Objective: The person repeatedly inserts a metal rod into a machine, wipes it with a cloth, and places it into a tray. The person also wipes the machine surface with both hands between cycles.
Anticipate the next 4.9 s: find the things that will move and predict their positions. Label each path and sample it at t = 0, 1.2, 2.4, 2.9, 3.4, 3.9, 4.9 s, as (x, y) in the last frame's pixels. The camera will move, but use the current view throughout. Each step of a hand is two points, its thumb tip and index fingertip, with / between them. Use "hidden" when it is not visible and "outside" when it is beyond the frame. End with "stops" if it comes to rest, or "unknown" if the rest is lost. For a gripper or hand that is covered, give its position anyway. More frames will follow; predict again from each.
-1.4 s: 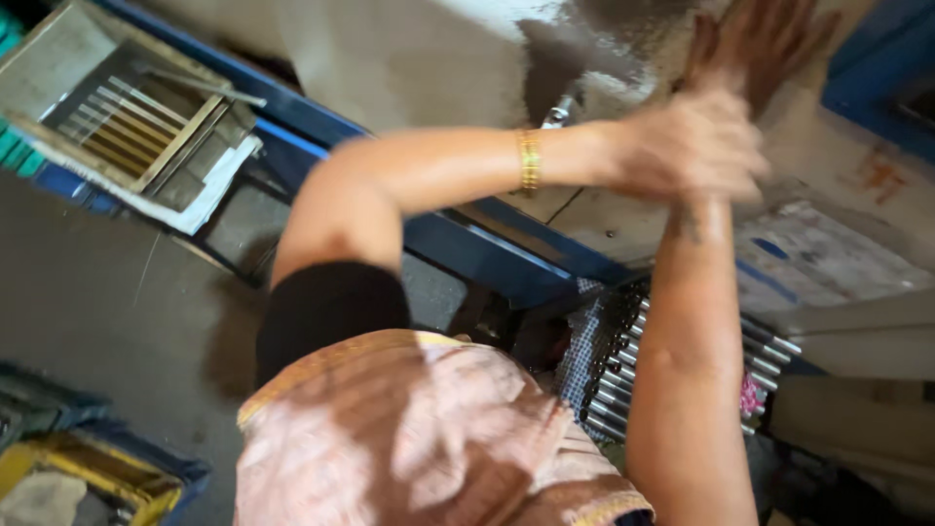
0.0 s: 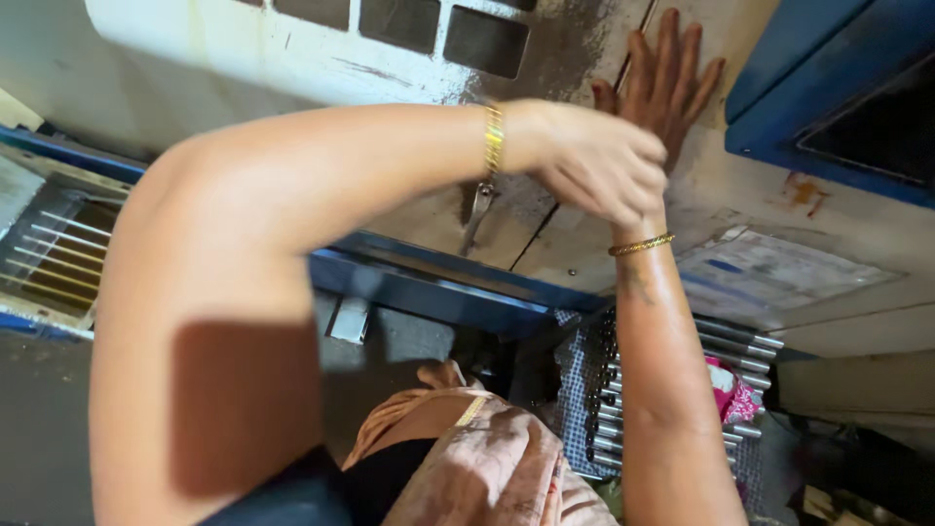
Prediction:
left hand: (607, 201)/(630, 207) (585, 60)/outside (571, 87)/(596, 19) stops

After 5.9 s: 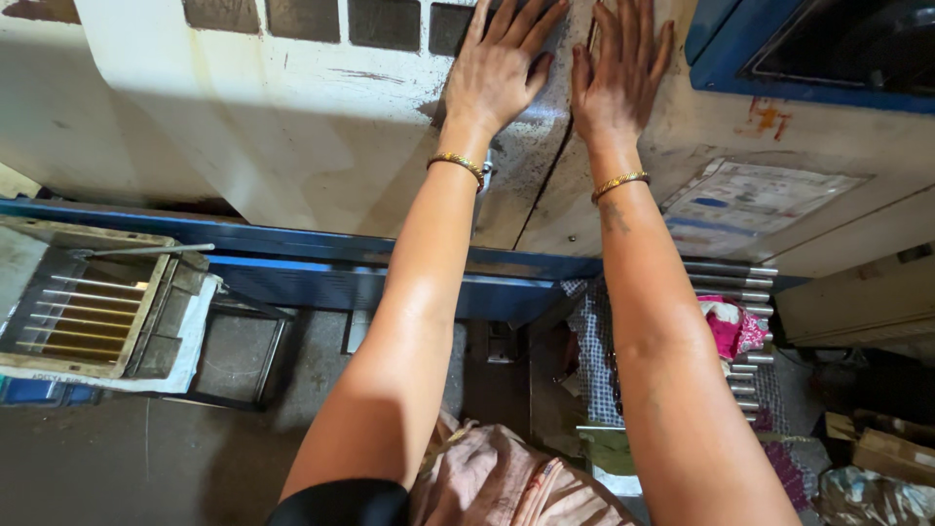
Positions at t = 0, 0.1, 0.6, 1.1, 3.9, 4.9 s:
white sliding machine door with window grid: (321, 95) (321, 95) (321, 95) (321, 95) (323, 122) (251, 157)
left hand: (549, 58)/outside (549, 59)/outside (548, 58)/(557, 0) (548, 58)/outside (480, 163)/(527, 123) (372, 150)/(405, 103)

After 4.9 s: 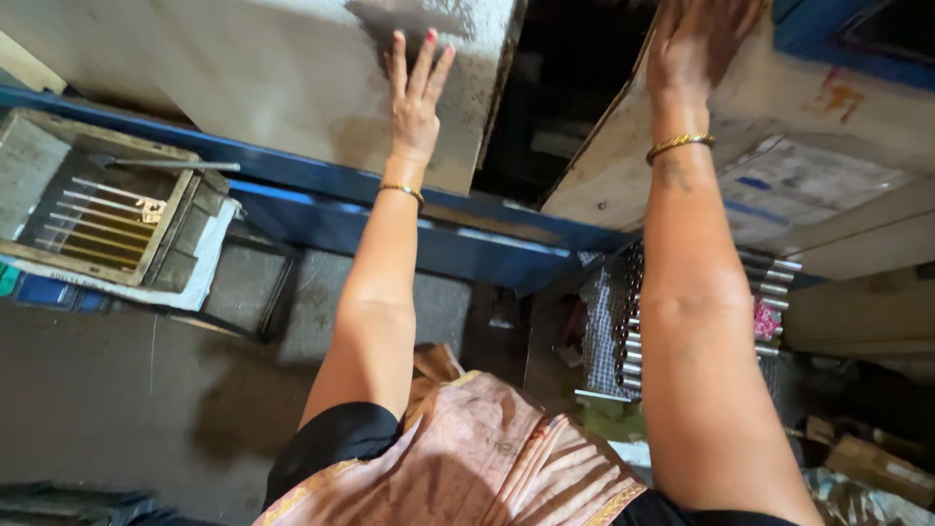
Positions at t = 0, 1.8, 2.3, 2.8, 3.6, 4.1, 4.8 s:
white sliding machine door with window grid: (299, 66) hidden hidden (168, 76) (177, 60) (210, 108) (210, 108)

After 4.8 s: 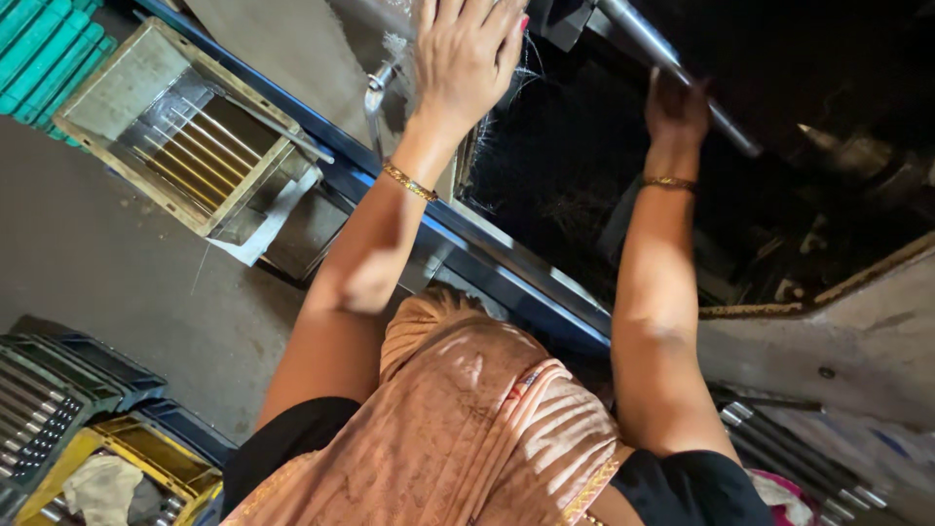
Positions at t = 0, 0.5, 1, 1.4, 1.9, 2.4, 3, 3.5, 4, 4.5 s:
shiny machined steel rod: (679, 76) (609, 167) (562, 250) (523, 384) (555, 486) outside outside outside stops
left hand: (519, 20)/outside (516, 23)/(512, 14) (541, 207)/(556, 176) (512, 400)/(528, 374) (548, 512)/(574, 495) outside outside outside outside outside
right hand: (721, 47)/(694, 31) (615, 152)/(612, 143) (543, 245)/(554, 227) (491, 369)/(494, 358) (527, 467)/(540, 457) outside outside outside outside outside

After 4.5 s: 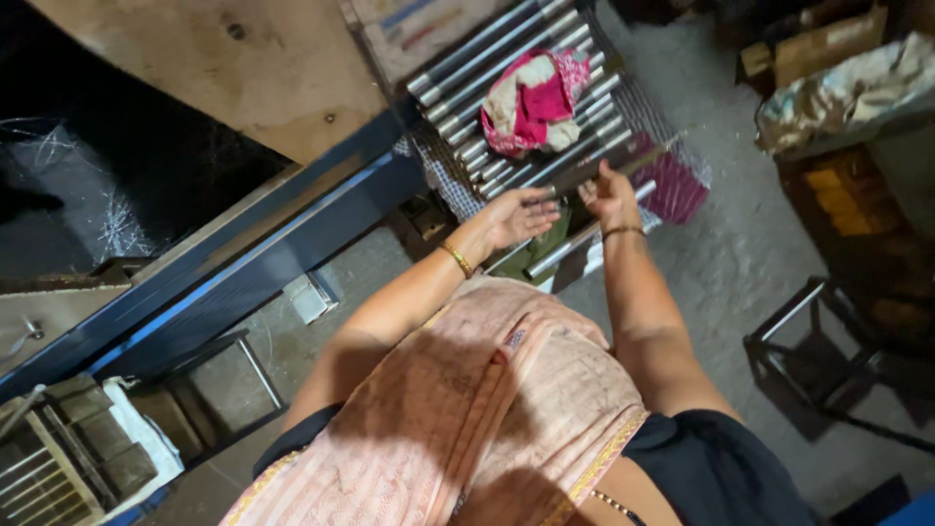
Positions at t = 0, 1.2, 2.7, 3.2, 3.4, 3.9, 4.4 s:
dark steel rod with bright ends: (579, 172) (354, 285) outside outside stops
left hand: (547, 188)/(554, 196) (308, 321)/(333, 322) outside outside outside outside outside
right hand: (598, 140)/(585, 139) (333, 321)/(317, 293) outside outside outside outside outside

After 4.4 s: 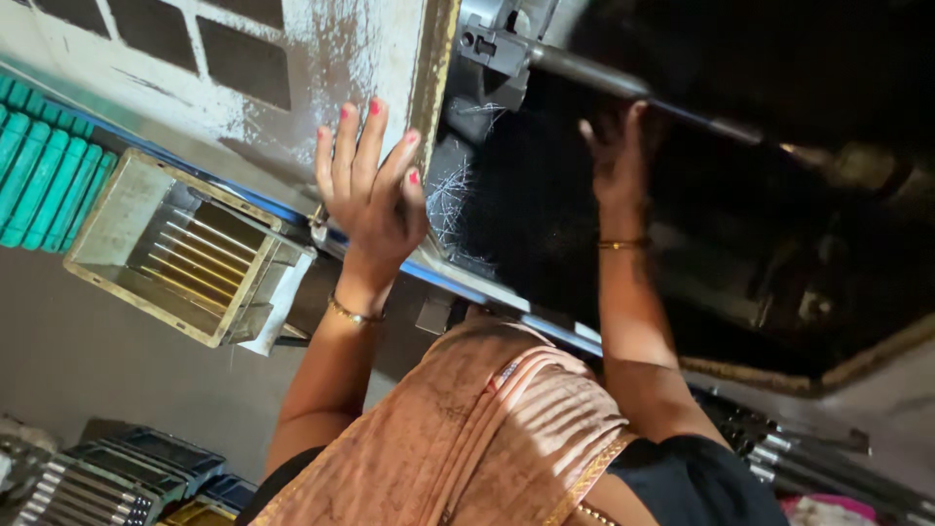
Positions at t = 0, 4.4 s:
right hand: (637, 116)/(635, 97) outside

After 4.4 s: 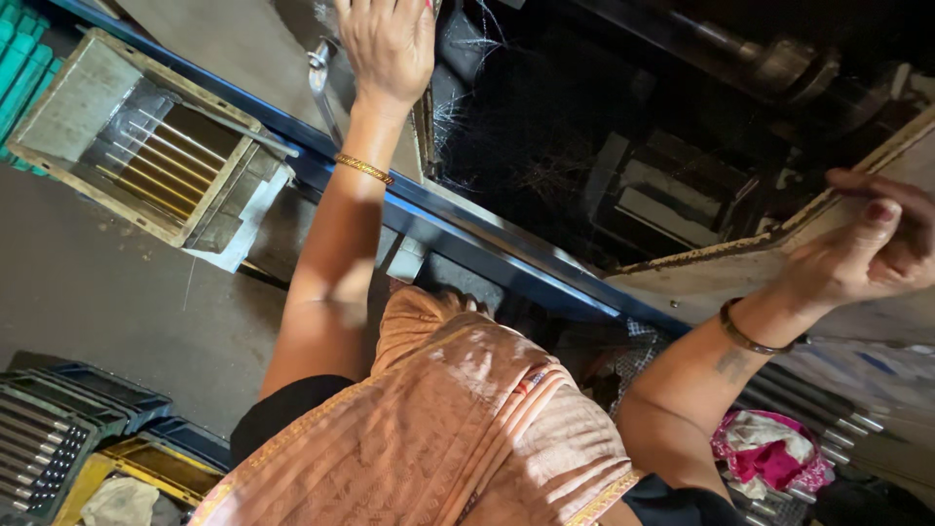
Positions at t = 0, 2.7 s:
left hand: (429, 6)/outside (341, 88)/(310, 37)

